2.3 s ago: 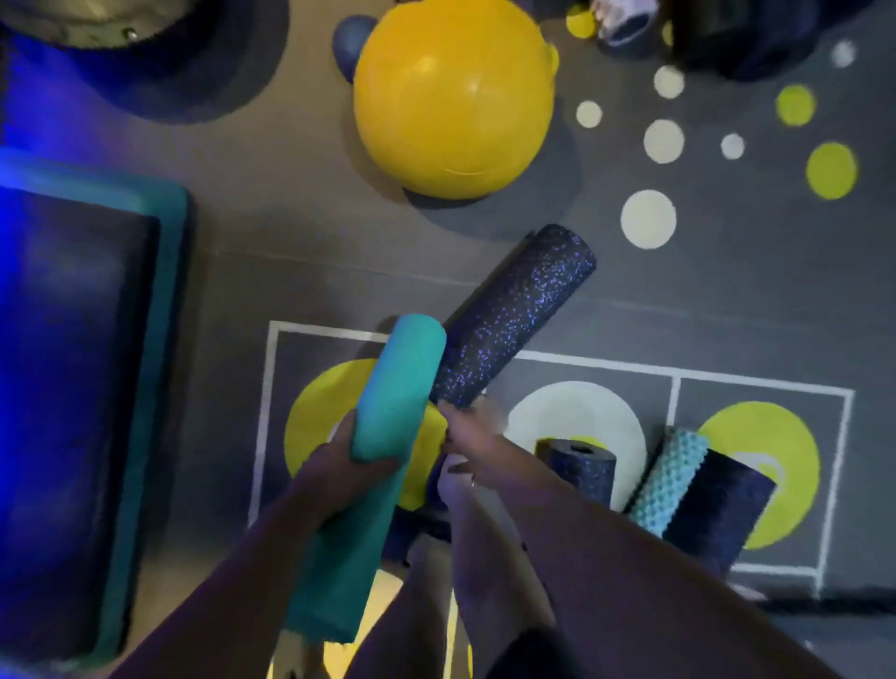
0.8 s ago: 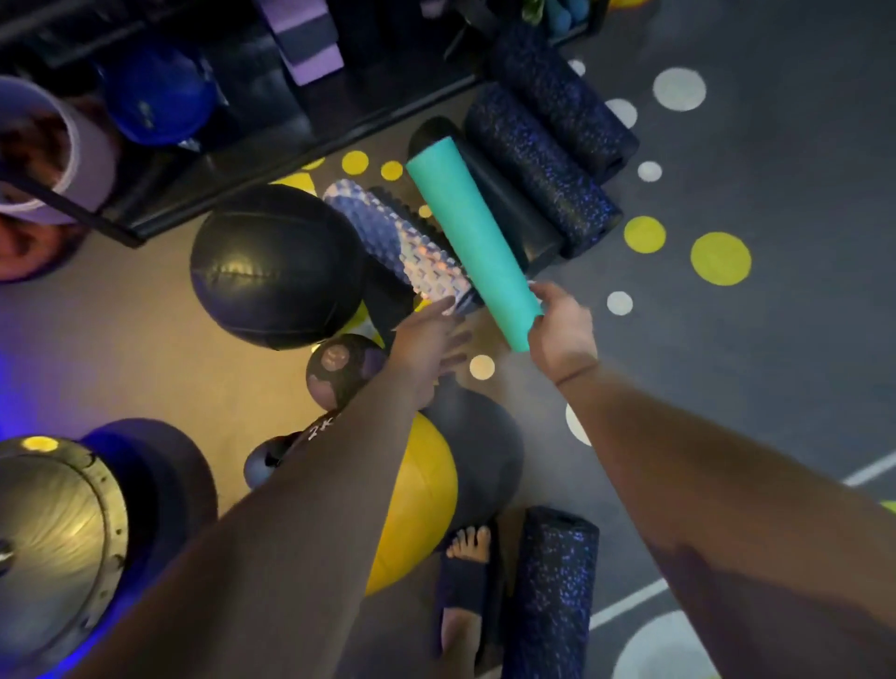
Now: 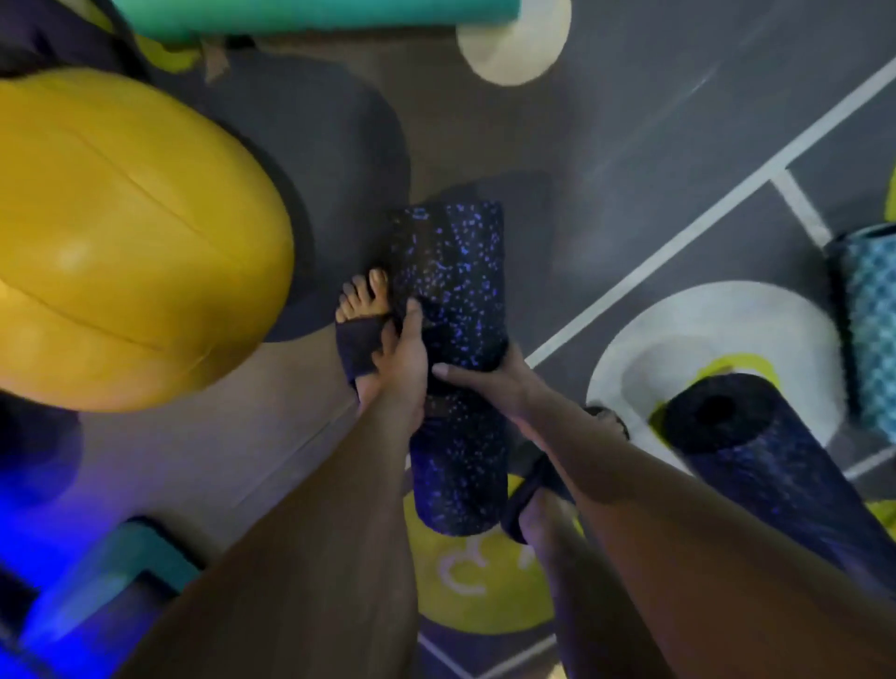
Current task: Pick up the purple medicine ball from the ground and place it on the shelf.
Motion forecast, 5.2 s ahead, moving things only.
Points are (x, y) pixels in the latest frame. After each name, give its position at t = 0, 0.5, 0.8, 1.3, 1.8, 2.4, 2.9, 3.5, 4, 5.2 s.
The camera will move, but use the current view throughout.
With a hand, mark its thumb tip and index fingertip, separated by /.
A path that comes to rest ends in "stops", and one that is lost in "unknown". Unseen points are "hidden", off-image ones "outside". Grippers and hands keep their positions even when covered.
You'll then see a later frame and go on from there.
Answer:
black blue-speckled foam roller: (456, 364) (419, 71) outside outside stops
black blue-speckled foam roller: (777, 476) (777, 476) (777, 476) (777, 476) (777, 476) (841, 532) (774, 490) (658, 242) outside hidden
left hand: (405, 300)/(395, 319) outside unknown
right hand: (438, 381)/(481, 342) outside unknown

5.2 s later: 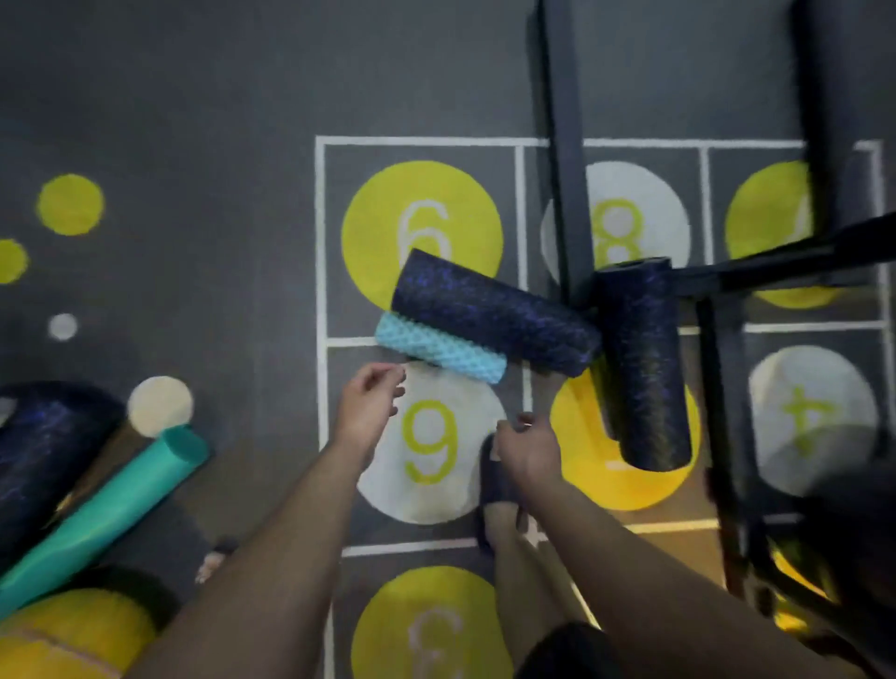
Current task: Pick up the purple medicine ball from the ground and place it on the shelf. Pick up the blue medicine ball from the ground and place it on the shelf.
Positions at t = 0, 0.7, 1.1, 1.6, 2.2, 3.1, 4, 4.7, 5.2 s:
black blue-speckled foam roller: (494, 314) (488, 318) (481, 345) (407, 345) (125, 382) outside stops
black blue-speckled foam roller: (645, 364) (645, 364) (645, 364) (645, 364) hidden hidden (571, 360) (532, 410) (256, 275)
left hand: (400, 372)/(405, 373) (445, 293)/(412, 287) (432, 270)/(391, 285) (221, 291)/(201, 313) outside outside (572, 329)/(549, 305) (488, 305)/(456, 307) outside
right hand: (505, 421)/(518, 419) (569, 335)/(603, 363) (576, 337)/(600, 370) (488, 290)/(540, 324) outside/(78, 304) (36, 332)/(72, 352) (624, 426)/(634, 445) (629, 438)/(637, 493) (306, 257)/(386, 276)

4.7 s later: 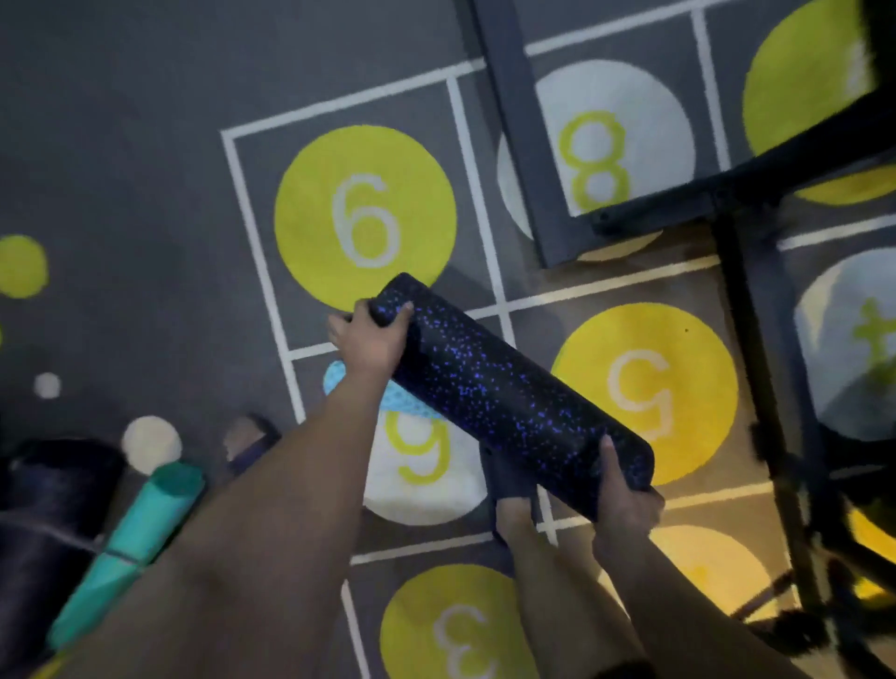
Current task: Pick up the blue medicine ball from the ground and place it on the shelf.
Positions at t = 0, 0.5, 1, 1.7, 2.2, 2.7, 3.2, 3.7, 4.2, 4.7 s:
black blue-speckled foam roller: (511, 399) (191, 310) outside outside stops
light blue textured foam roller: (392, 395) (392, 395) (392, 395) (392, 395) (392, 395) (406, 324) (288, 383) outside outside outside
left hand: (406, 303)/(376, 309) outside outside outside (211, 418)/(217, 391) (330, 356)/(327, 346) (75, 419)/(141, 420) outside outside unknown
right hand: (605, 435)/(633, 491) (136, 307)/(255, 301) outside outside/(33, 444) (326, 402)/(371, 388) (400, 358)/(386, 311) (84, 474)/(158, 418) outside outside unknown

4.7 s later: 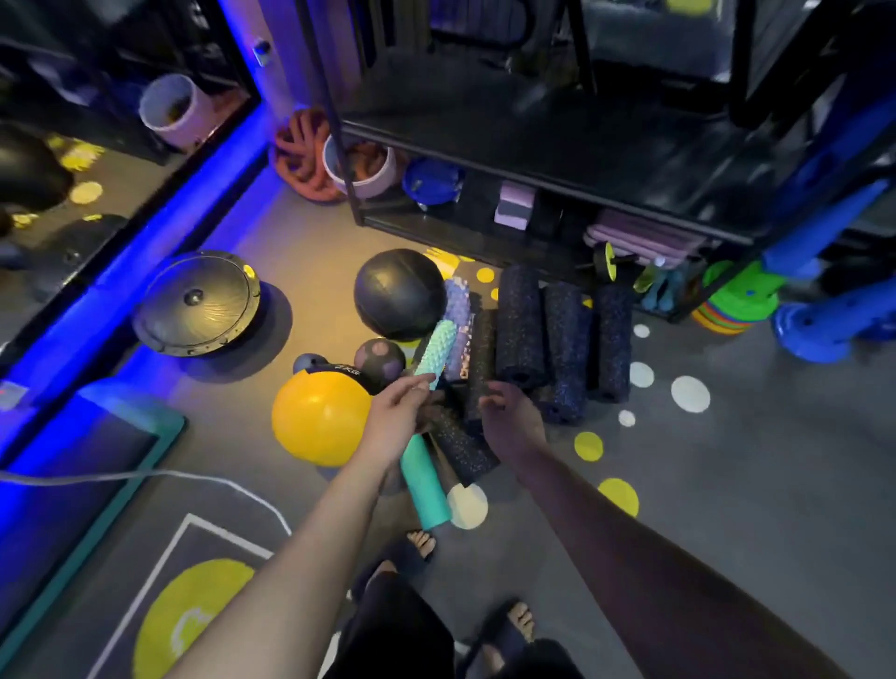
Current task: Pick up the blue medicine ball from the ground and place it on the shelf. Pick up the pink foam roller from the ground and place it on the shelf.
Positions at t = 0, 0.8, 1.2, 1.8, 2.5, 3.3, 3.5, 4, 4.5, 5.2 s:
black blue-speckled foam roller: (519, 325) (519, 325) (519, 325) (519, 325) (519, 325) (519, 325) (519, 325) (522, 320) (515, 315) (622, 189)
left hand: (424, 387)/(436, 382) (481, 349)/(494, 351) (582, 282)/(585, 275) (474, 373)/(465, 361) outside (592, 286)/(579, 290) (569, 285)/(553, 285) (531, 316)/(511, 324) (529, 319)/(503, 328) (635, 201)/(614, 186)
right hand: (487, 403)/(488, 390) (581, 361)/(569, 362) (676, 311)/(664, 316) (520, 342)/(514, 352) (557, 574)/(546, 581) (658, 277)/(654, 277) (622, 290)/(620, 291) (558, 322)/(557, 329) (531, 315)/(539, 326) (656, 208)/(649, 205)

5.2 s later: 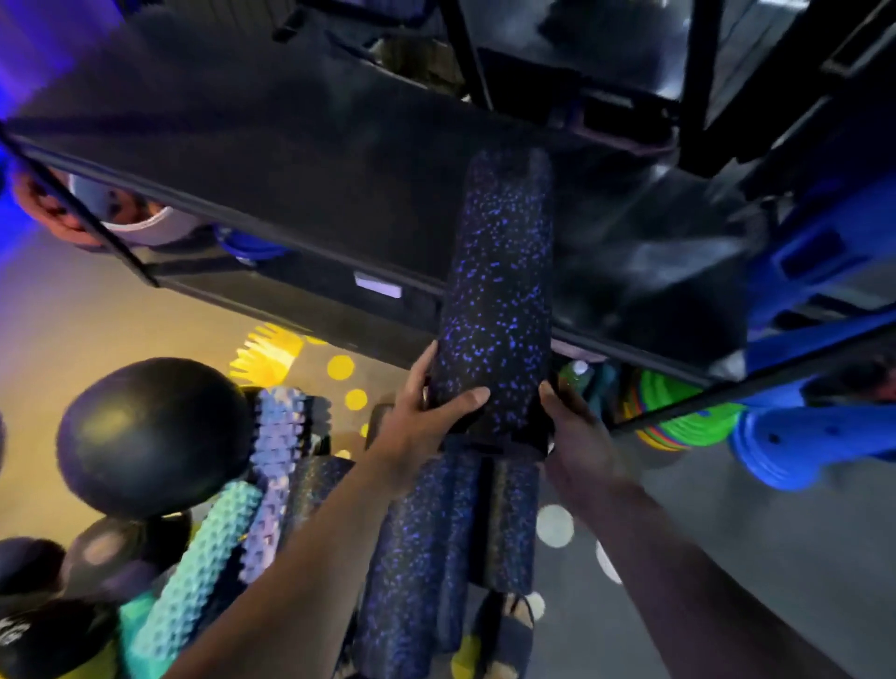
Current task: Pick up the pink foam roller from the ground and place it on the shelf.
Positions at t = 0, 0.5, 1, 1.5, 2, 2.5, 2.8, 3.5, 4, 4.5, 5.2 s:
black blue-speckled foam roller: (403, 567) (403, 567) (403, 567) (403, 567) (413, 528) (430, 468) (472, 317) (633, 266) (582, 229) stops
black blue-speckled foam roller: (497, 301) (694, 263) (756, 259) stops
black blue-speckled foam roller: (458, 546) (458, 546) (458, 546) (458, 546) (458, 546) (458, 546) (458, 546) (458, 546) (458, 546) (458, 546) (448, 516)
left hand: (484, 397)/(450, 343) (708, 323)/(640, 269) (731, 325)/(750, 313) (483, 455)/(488, 455) (392, 529)/(387, 540) (386, 500)/(372, 487) (482, 350)/(477, 359) (717, 292)/(684, 295) (519, 440)/(523, 433) (424, 576)/(420, 564) (424, 522)/(415, 537)
right hand: (538, 391)/(528, 375) (714, 340)/(721, 326) (760, 371)/(766, 360) (556, 470)/(555, 477) (426, 508)/(432, 527) (439, 459)/(470, 467) (509, 316)/(527, 336) (768, 286)/(758, 309) (609, 432)/(607, 426) (468, 539)/(476, 546) (449, 510)/(470, 515)

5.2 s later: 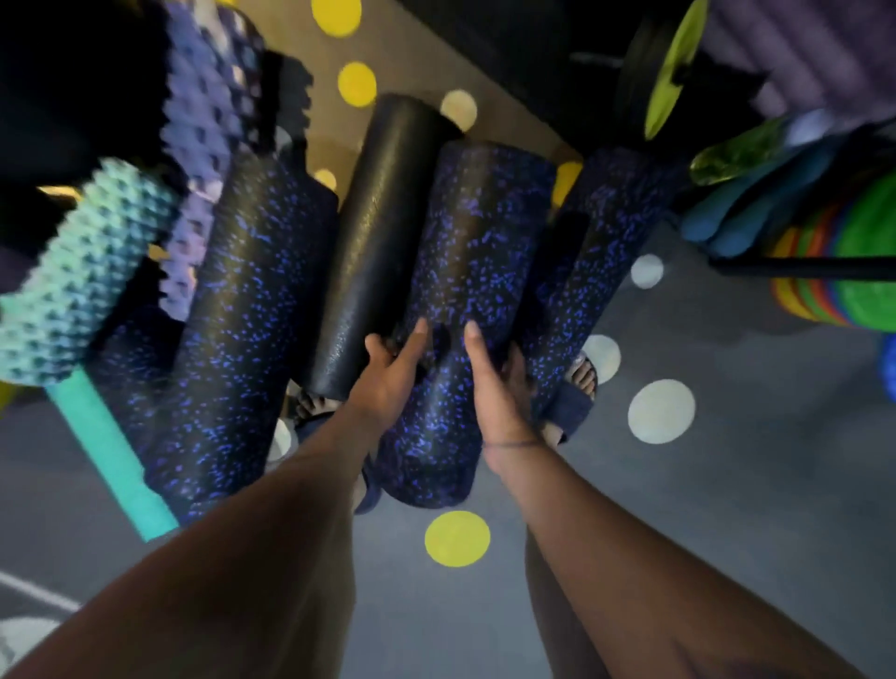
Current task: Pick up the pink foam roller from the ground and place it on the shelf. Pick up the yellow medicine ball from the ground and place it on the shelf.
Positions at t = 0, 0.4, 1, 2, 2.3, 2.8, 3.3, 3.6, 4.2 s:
black blue-speckled foam roller: (595, 273) (595, 273) (595, 273) (595, 273) (595, 273) (566, 290) outside hidden hidden
left hand: (421, 324)/(404, 336) outside unknown

